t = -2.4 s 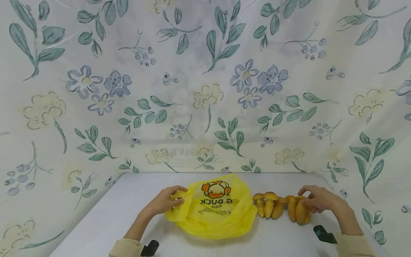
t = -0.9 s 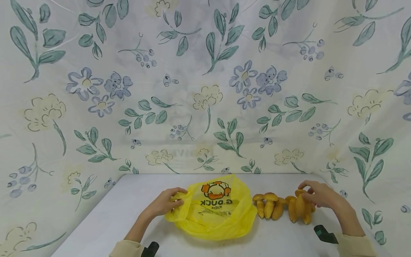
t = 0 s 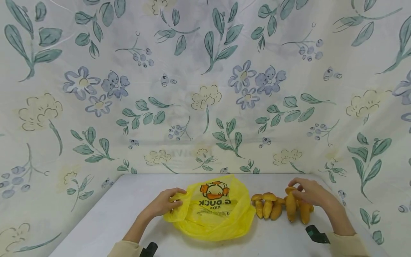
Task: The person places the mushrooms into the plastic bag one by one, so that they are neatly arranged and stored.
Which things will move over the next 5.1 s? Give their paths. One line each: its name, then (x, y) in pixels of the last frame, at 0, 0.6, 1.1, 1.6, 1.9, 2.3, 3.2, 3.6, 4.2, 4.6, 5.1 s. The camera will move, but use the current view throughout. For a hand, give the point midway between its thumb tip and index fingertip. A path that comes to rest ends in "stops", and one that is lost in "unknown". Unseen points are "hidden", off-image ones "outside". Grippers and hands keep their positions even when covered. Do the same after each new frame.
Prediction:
yellow-brown mushroom: (291, 201) (282, 200) (271, 198) (262, 197) (258, 195) (251, 194) (235, 196) (226, 201) (210, 204) (205, 206) (199, 210)
right hand: (279, 190) (270, 189) (259, 187) (250, 186) (246, 184) (241, 183) (225, 184) (214, 189) (199, 192) (194, 194) (189, 197)

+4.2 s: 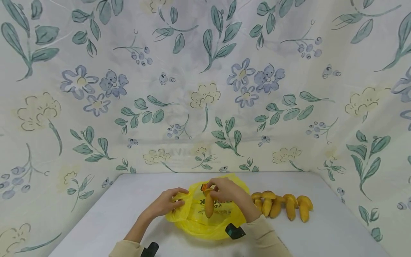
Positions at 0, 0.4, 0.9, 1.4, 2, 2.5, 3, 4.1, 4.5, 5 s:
yellow-brown mushroom: (209, 203) (204, 205) (198, 208) stops
right hand: (198, 191) (194, 193) (189, 196) (188, 198) (190, 198) (197, 194) (205, 188) (226, 188) (237, 188) (246, 188)

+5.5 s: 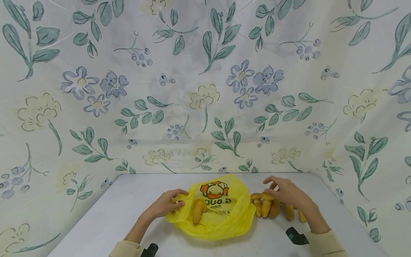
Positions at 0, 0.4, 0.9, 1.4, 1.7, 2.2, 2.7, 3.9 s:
right hand: (252, 188) (257, 186) (265, 186) (272, 186) (276, 186) (283, 186) (287, 189) (288, 196)

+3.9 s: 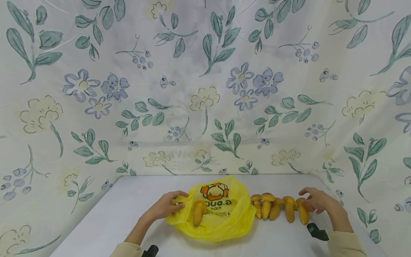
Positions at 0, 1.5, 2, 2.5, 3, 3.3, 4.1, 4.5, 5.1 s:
yellow-brown mushroom: (303, 211) (304, 211) (304, 209) (302, 203) (295, 201) (291, 200) (280, 199) (275, 200) (269, 201)
right hand: (288, 197) (291, 198) (291, 196) (288, 190) (283, 189) (278, 187) (267, 188) (263, 189) (257, 190)

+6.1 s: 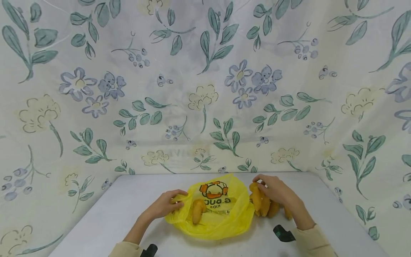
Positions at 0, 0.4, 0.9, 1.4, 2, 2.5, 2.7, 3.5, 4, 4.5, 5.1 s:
yellow-brown mushroom: (256, 196) (248, 195) (240, 193) (233, 194) (225, 198) (217, 204) (214, 206) (210, 211) stops
right hand: (244, 184) (236, 183) (229, 181) (222, 183) (215, 186) (207, 191) (205, 194) (200, 198) stops

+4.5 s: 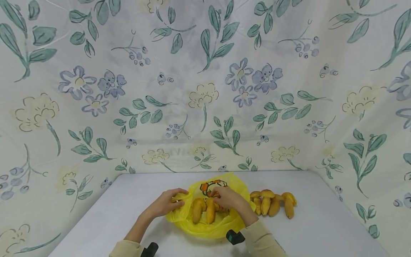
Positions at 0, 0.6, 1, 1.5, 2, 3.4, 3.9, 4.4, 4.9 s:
right hand: (201, 198) (204, 197) (206, 194) (215, 190) (228, 184) (261, 187) (265, 189) (270, 190) (272, 192)

